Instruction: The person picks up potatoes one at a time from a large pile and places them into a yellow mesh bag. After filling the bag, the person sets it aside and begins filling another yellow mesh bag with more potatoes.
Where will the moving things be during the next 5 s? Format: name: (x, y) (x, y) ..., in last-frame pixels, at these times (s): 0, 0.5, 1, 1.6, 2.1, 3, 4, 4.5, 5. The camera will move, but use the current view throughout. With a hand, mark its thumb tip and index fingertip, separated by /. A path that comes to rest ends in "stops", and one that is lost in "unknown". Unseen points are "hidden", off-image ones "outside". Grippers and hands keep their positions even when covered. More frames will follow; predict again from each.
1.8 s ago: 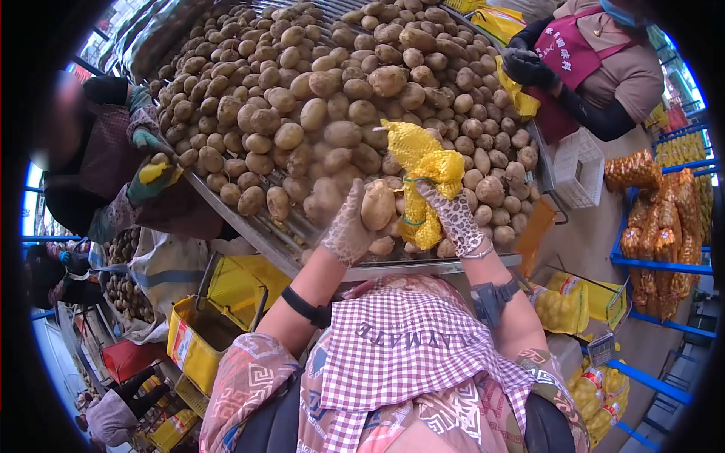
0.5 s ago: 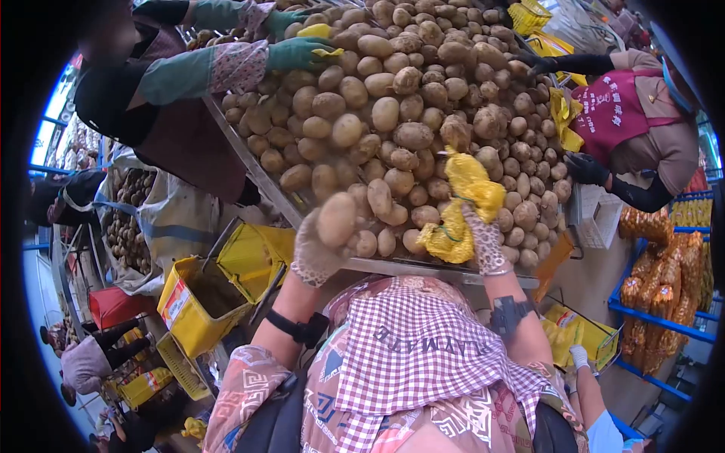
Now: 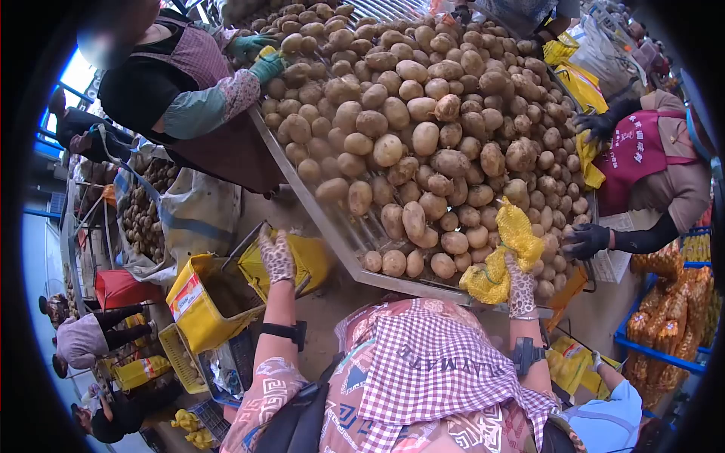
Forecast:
yellow mesh bag: (506, 251) (509, 259) (419, 217) (496, 232) (499, 251) (404, 205) (486, 236) (447, 201) (433, 201)
oval potato: (359, 197) (382, 152) hidden hidden hidden hidden hidden hidden hidden
brown potato: hidden hidden hidden hidden (344, 176) (396, 229) hidden hidden hidden
oval potato: hidden hidden hidden hidden hidden hidden (365, 191) (405, 206) (417, 239)
left hand: (282, 232)/(270, 226) (403, 153)/(394, 131) (406, 208)/(430, 202) (292, 219)/(275, 208) (378, 191)/(362, 165) (383, 197)/(406, 200) (368, 210)/(359, 186) (390, 204)/(403, 190) (410, 208)/(433, 215)
right hand: (507, 252)/(514, 247) (509, 261)/(516, 254) (435, 231)/(442, 195) (502, 232)/(504, 230) (499, 252)/(506, 244) (415, 223)/(430, 182) (488, 238)/(495, 229) (444, 230)/(457, 194) (427, 214)/(432, 200)

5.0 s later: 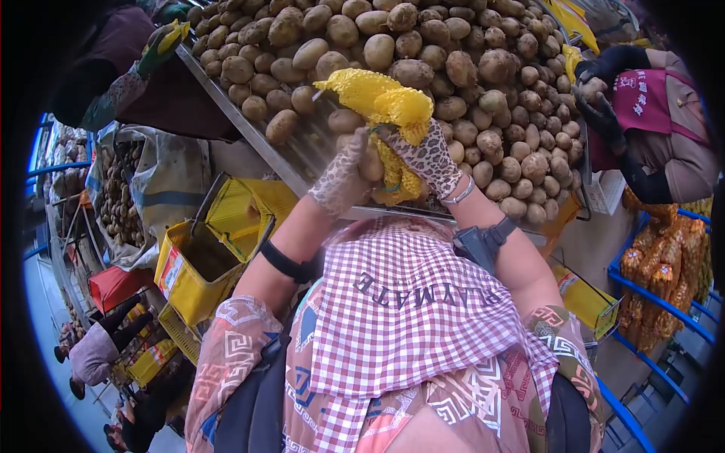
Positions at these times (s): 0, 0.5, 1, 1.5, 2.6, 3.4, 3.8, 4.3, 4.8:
yellow mesh bag: (387, 113) (422, 122) (411, 133) (450, 152) (475, 165) (425, 103) (423, 137) (466, 145) (403, 87)
oval potato: (372, 160) (384, 156) (364, 179) (374, 213) hidden hidden hidden hidden hidden
oval potato: hidden hidden hidden hidden (304, 50) (354, 124) (264, 184) hidden hidden
rough round potato: (332, 67) (332, 67) (332, 67) (332, 67) (332, 67) (332, 67) (332, 67) (332, 67) (359, 101)
left hand: (354, 123)/(391, 130) (363, 133)/(392, 133) (342, 158)/(368, 153) (348, 186)/(407, 189) (309, 64)/(316, 37) (329, 108)/(367, 105) (242, 182)/(268, 170) (318, 96)/(297, 68) (328, 81)/(355, 75)
right hand: (380, 129)/(388, 113) (407, 140)/(420, 118) (389, 161)/(398, 138) (454, 148)/(442, 143) (484, 169)/(489, 159) (416, 96)/(411, 89) (417, 144)/(423, 131) (463, 144)/(470, 136) (412, 128)/(422, 86)

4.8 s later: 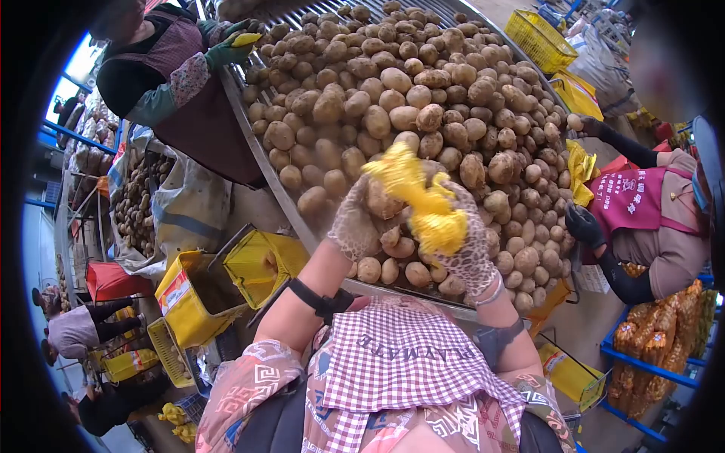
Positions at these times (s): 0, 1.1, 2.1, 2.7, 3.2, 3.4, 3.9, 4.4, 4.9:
yellow mesh bag: (421, 198) (423, 211) (380, 227) (399, 218) (392, 227) (418, 211) (377, 238) (470, 233) (468, 240)
rough round potato: (384, 198) (384, 234) (376, 244) (380, 240) (376, 246) (377, 239) (366, 263) hidden hidden
left hand: (362, 180)/(384, 177) (371, 214)/(401, 220) (367, 219)/(397, 223) (377, 237)/(391, 220) (391, 262)/(385, 220) (382, 261)/(373, 217) (361, 252)/(356, 226) (260, 238)/(244, 229) (301, 191)/(313, 180)
right hand: (424, 234)/(436, 200) (411, 222)/(414, 209) (397, 240)/(402, 207) (403, 246)/(409, 217) (401, 223)/(405, 205) (409, 220)/(410, 207) (385, 251)/(395, 226) (473, 234)/(476, 231) (467, 242)/(474, 233)

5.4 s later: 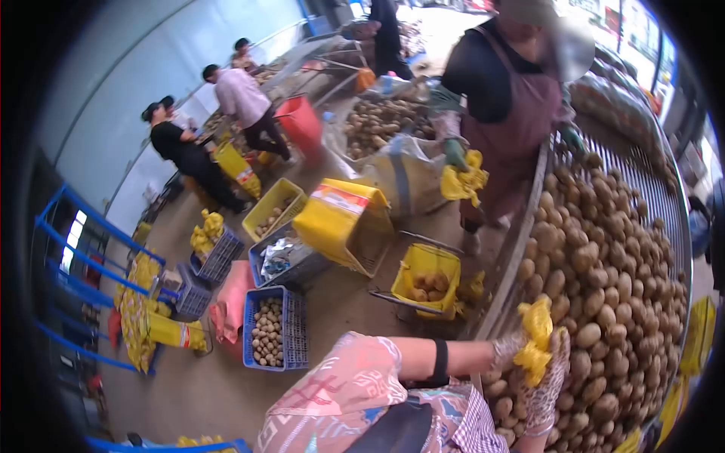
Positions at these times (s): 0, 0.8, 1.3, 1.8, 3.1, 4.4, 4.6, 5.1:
yellow mesh bag: (535, 337) (532, 356) (549, 397) (522, 444) (425, 369) (304, 408) (295, 393) (311, 401)
oblong potato: hidden hidden (540, 384) (525, 409) hidden (454, 353) (454, 353) (440, 374)
left hand: (544, 336)/(553, 329) (535, 345)/(547, 351) (534, 375)/(539, 367) (523, 400)/(525, 395) (447, 360)/(453, 373) (432, 360)/(445, 352) (443, 351)/(455, 349) (440, 376)/(446, 372)
right hand: (531, 359)/(562, 333) (524, 384)/(541, 369) (539, 402)/(560, 395) (517, 439)/(529, 436) (409, 391)/(423, 384) (303, 407)/(300, 412) (296, 392)/(293, 397) (313, 399)/(309, 405)

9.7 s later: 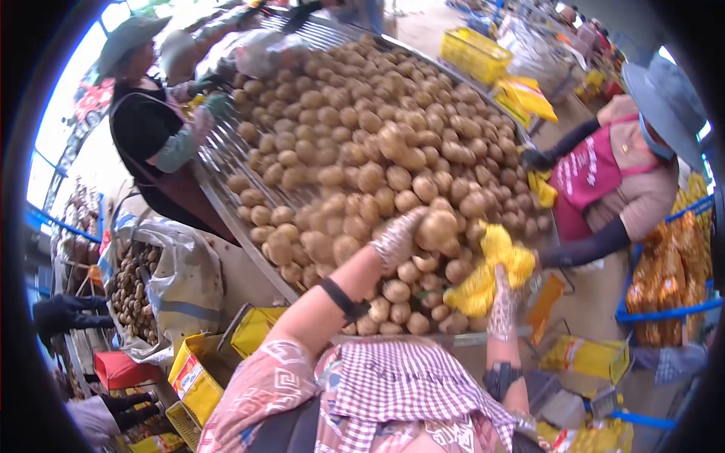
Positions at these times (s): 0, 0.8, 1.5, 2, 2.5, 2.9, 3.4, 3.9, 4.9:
yellow mesh bag: (493, 270) (449, 285) (494, 286) (462, 251) (384, 266) (417, 270) (496, 263) (507, 289) (447, 245)
large brown potato: (436, 230) (327, 298) hidden hidden hidden hidden hidden hidden hidden
rough brown potato: hidden hidden (378, 244) (422, 253) (405, 261) (390, 268) (268, 330) hidden hidden
left hand: (429, 211)/(442, 218) (307, 287)/(334, 283) (385, 256)/(386, 228) (402, 238)/(425, 232) (369, 245)/(396, 240) (389, 270)/(385, 244) (260, 319)/(260, 317) (413, 271)/(413, 242) (403, 248)/(422, 249)
right hand: (497, 266)/(505, 260) (447, 285)/(457, 275) (502, 286)/(514, 278) (456, 273)/(475, 243) (401, 282)/(405, 257) (416, 275)/(416, 256) (508, 252)/(497, 248) (524, 284)/(514, 276) (434, 260)/(446, 242)

